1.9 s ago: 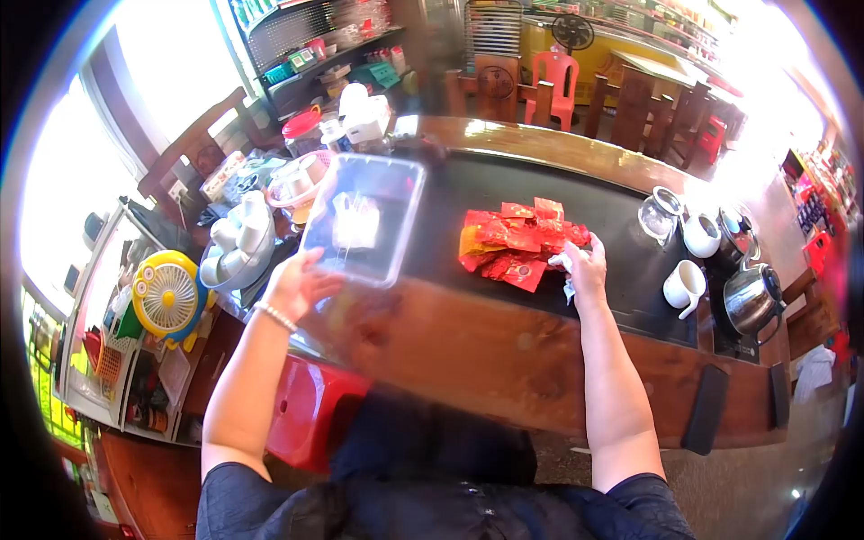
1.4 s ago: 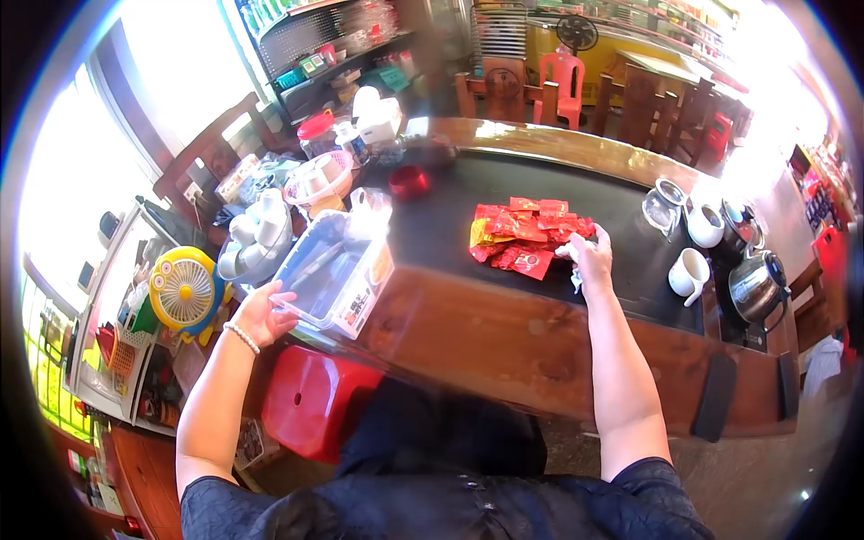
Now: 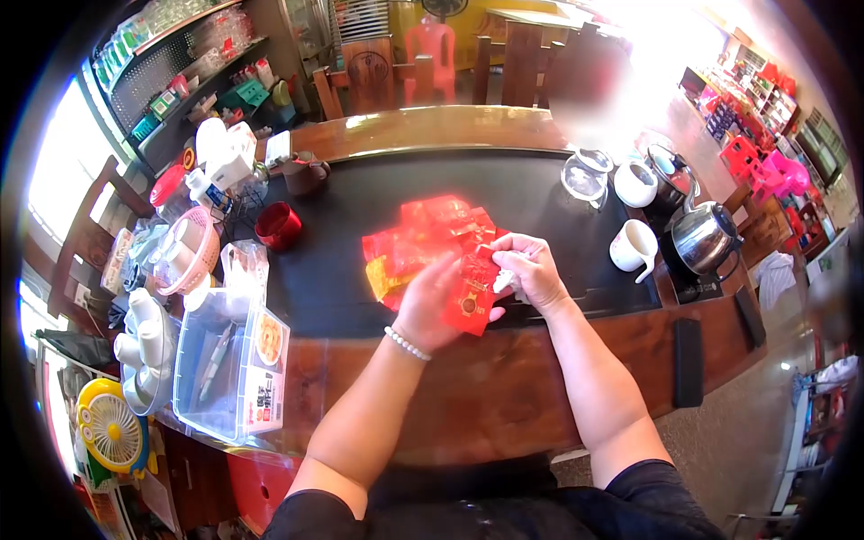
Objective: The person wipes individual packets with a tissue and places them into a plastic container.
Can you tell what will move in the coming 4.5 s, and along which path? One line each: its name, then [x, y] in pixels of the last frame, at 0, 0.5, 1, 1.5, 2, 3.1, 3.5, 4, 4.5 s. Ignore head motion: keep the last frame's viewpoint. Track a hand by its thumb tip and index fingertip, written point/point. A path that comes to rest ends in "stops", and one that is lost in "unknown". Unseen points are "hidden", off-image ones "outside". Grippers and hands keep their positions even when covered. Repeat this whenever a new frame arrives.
white tissue: [506, 279] [457, 263] [485, 254] [476, 253] [451, 302] [444, 262] [441, 288] [523, 275] [437, 244]
red foil packet: [473, 293] [455, 300] [469, 295] [466, 295] [451, 273] [456, 305] [449, 309] [484, 268] [480, 271]
left hand: [449, 254]/[482, 252] [439, 247]/[468, 239] [453, 257]/[483, 249] [449, 253]/[479, 244] [423, 243]/[454, 224] [438, 248]/[461, 230] [415, 245]/[441, 231] [447, 251]/[476, 247] [437, 249]/[468, 240]
right hand: [495, 253]/[490, 254] [472, 283]/[456, 263] [495, 257]/[487, 246] [488, 268]/[479, 257] [469, 317]/[453, 315] [463, 289]/[452, 280] [447, 314]/[433, 291] [511, 244]/[516, 233] [461, 287]/[442, 269]

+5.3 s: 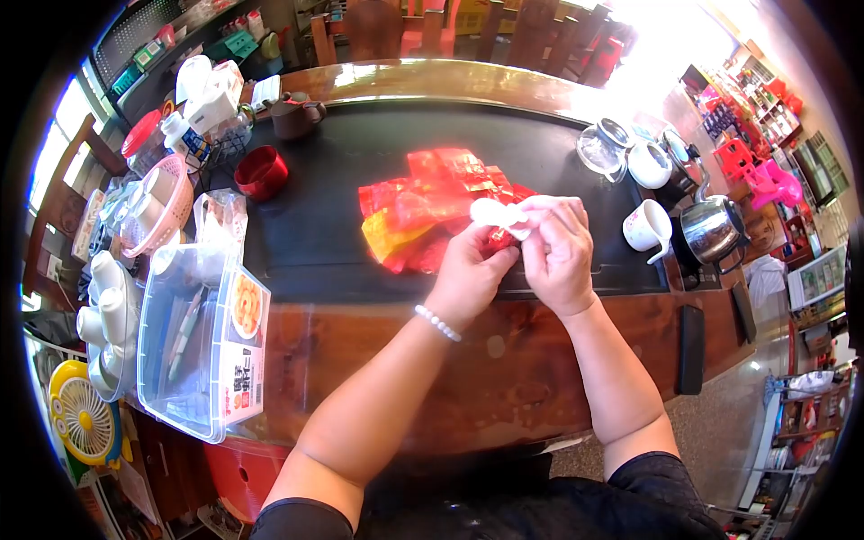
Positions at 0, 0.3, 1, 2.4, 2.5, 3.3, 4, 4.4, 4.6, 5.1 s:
white tissue: [499, 216] [556, 198] [549, 193] [542, 209] [557, 204] [472, 245] [520, 246] [517, 241] [512, 249] [518, 248]
red foil packet: [501, 238] [516, 217] [494, 205] [520, 258] [521, 251] [495, 222] [471, 196] [464, 216] [462, 221] [463, 213]
left hand: [517, 248]/[523, 222] [513, 244]/[509, 210] [467, 206]/[473, 187] [526, 260]/[528, 234] [521, 252]/[524, 231] [447, 206]/[479, 204] [461, 200]/[482, 185] [473, 202]/[488, 194] [477, 220]/[490, 199] [476, 211]/[490, 185]
right hand: [536, 229]/[523, 222] [568, 207]/[562, 195] [570, 198]/[563, 184] [546, 202]/[540, 186] [559, 200]/[554, 185] [488, 273]/[475, 268] [515, 233]/[514, 211] [517, 237]/[515, 227] [503, 251]/[505, 242] [511, 234]/[503, 216]

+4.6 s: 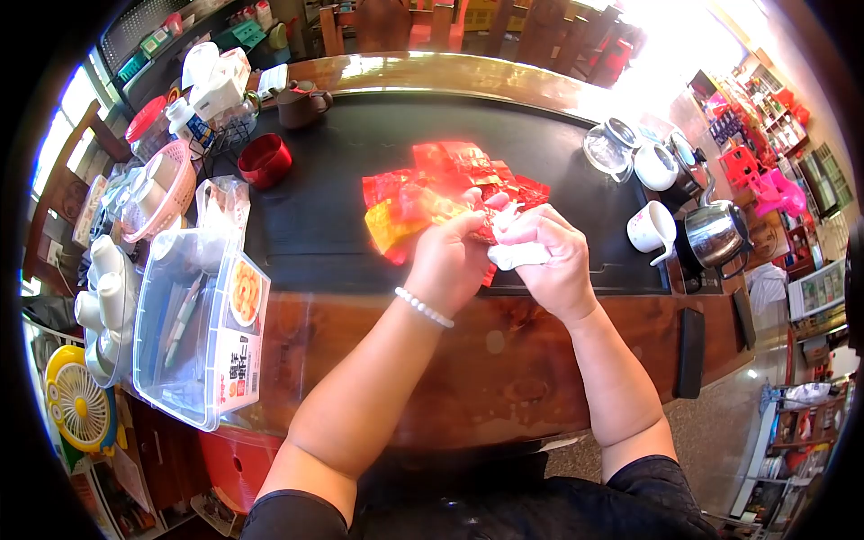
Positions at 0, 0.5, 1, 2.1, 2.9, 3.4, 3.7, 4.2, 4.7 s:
white tissue: [516, 243] [522, 243] [543, 226] [527, 242] [571, 202] [524, 222] [530, 218] [548, 209] [575, 201]
red foil packet: [466, 213] [467, 206] [480, 207] [471, 220] [478, 232] [488, 235] [483, 194] [301, 299] [186, 384]
left hand: [481, 213]/[495, 193] [480, 203]/[495, 178] [477, 199]/[496, 178] [442, 185]/[484, 173] [447, 189]/[489, 185] [491, 203]/[517, 198] [519, 222]/[514, 189] [196, 317]/[109, 257] [489, 216]/[495, 199]
right hand: [507, 245]/[509, 236] [515, 228]/[507, 210] [542, 209]/[537, 196] [531, 221]/[533, 213] [561, 199]/[569, 187] [518, 235]/[529, 218] [514, 235]/[537, 218] [542, 223]/[553, 210] [548, 211]/[558, 194]

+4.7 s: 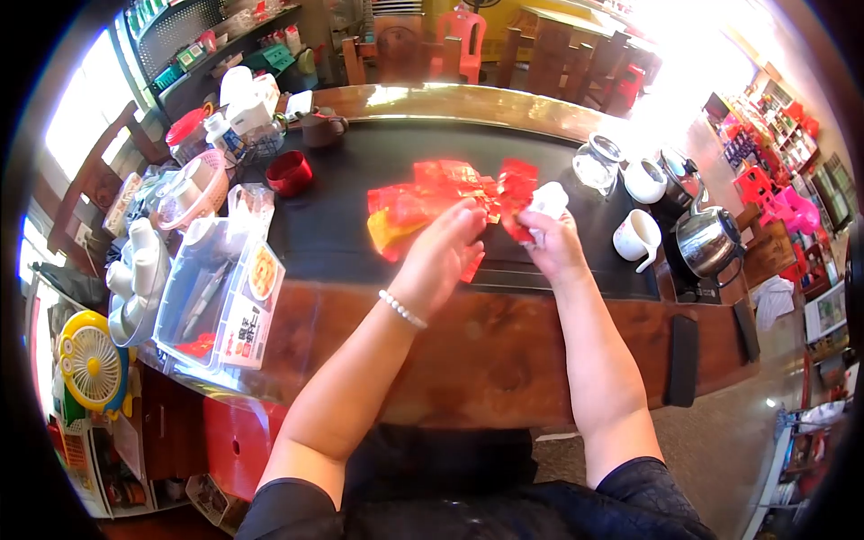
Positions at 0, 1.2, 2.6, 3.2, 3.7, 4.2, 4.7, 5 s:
white tissue: [545, 205] [460, 219] [426, 252] [461, 242] [425, 273] [456, 240] [423, 240] [492, 254]
red foil packet: [513, 197] [458, 260] [435, 230] [434, 246] [425, 237] [439, 246] [440, 228] [471, 231]
left hand: [459, 215]/[471, 204] [424, 197]/[471, 201] [398, 197]/[439, 185] [401, 191]/[435, 178] [390, 190]/[421, 177] [411, 195]/[449, 185] [404, 196]/[438, 186] [410, 190]/[465, 198]
right hand: [521, 215]/[530, 200] [470, 222]/[462, 213] [434, 268]/[420, 260] [467, 239]/[465, 232] [434, 280]/[425, 276] [459, 231]/[463, 207] [433, 256]/[431, 236] [483, 213]/[490, 203]

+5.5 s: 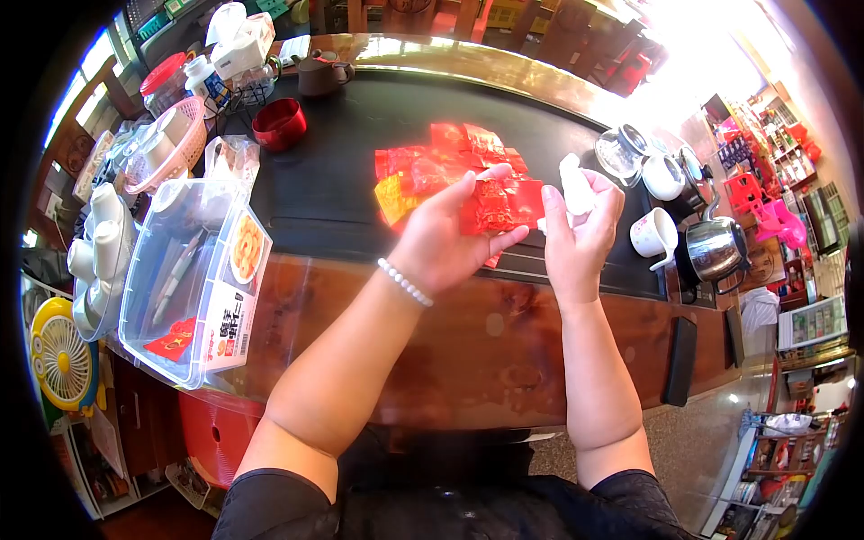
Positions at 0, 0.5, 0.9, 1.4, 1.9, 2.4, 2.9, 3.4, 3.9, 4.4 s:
white tissue: [575, 189] [476, 237] [532, 210] [524, 186] [552, 199] [504, 171] [548, 188] [573, 185] [543, 189] [539, 210]
red foil packet: [502, 205] [480, 196] [497, 193] [500, 207] [491, 189] [474, 198] [511, 224] [525, 218] [517, 226] [508, 213]
left hand: [464, 169]/[509, 170] [443, 168]/[492, 174] [507, 214]/[520, 185] [514, 226]/[526, 204] [472, 178]/[496, 169] [451, 169]/[498, 161] [496, 193]/[518, 186] [520, 221]/[528, 203] [516, 223]/[528, 199] [509, 210]/[518, 198]
right hand: [549, 192]/[579, 175] [487, 243]/[469, 232] [551, 204]/[537, 193] [546, 204]/[530, 183] [578, 185]/[573, 169] [514, 198]/[511, 189] [554, 182]/[542, 179] [576, 180]/[570, 177] [557, 177]/[546, 182] [549, 182]/[542, 175]

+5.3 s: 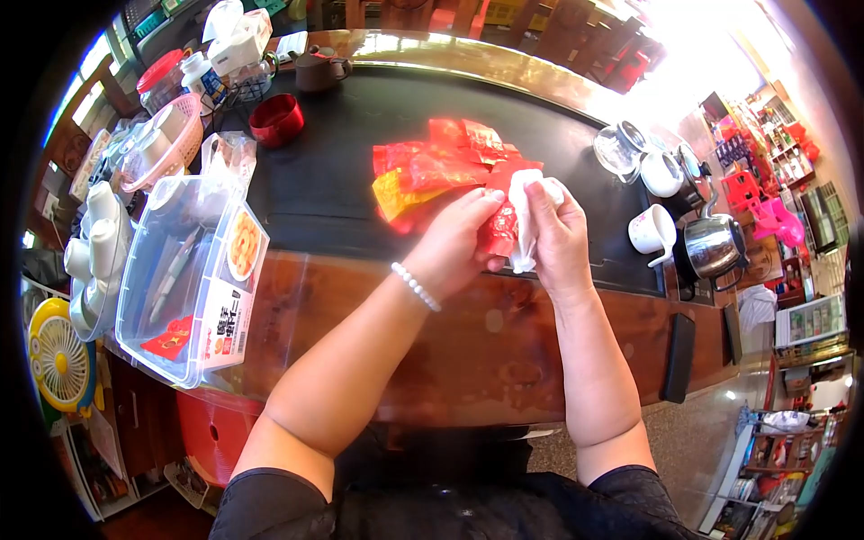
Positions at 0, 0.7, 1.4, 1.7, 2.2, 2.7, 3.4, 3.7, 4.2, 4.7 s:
white tissue: [528, 213] [534, 216] [564, 201] [531, 204] [489, 237] [497, 228] [515, 193] [501, 201] [533, 194] [532, 187]
red foil packet: [505, 209] [507, 219] [512, 225] [504, 242] [491, 207] [509, 194] [491, 200] [481, 220] [513, 251] hidden
left hand: [497, 194]/[516, 205] [500, 199]/[528, 225] [502, 197]/[536, 221] [502, 201]/[534, 208] [476, 183]/[525, 195] [496, 204]/[524, 210] [487, 190]/[521, 184] [472, 180]/[512, 183] [517, 260]/[530, 218] [161, 287]/[110, 229]
right hand: [537, 183]/[521, 189] [543, 187]/[512, 166] [572, 173]/[561, 177] [500, 206]/[526, 195] [472, 241]/[488, 239] [480, 228]/[495, 224] [513, 191]/[500, 182] [497, 201]/[489, 188] [536, 191]/[530, 180] [538, 185]/[532, 178]

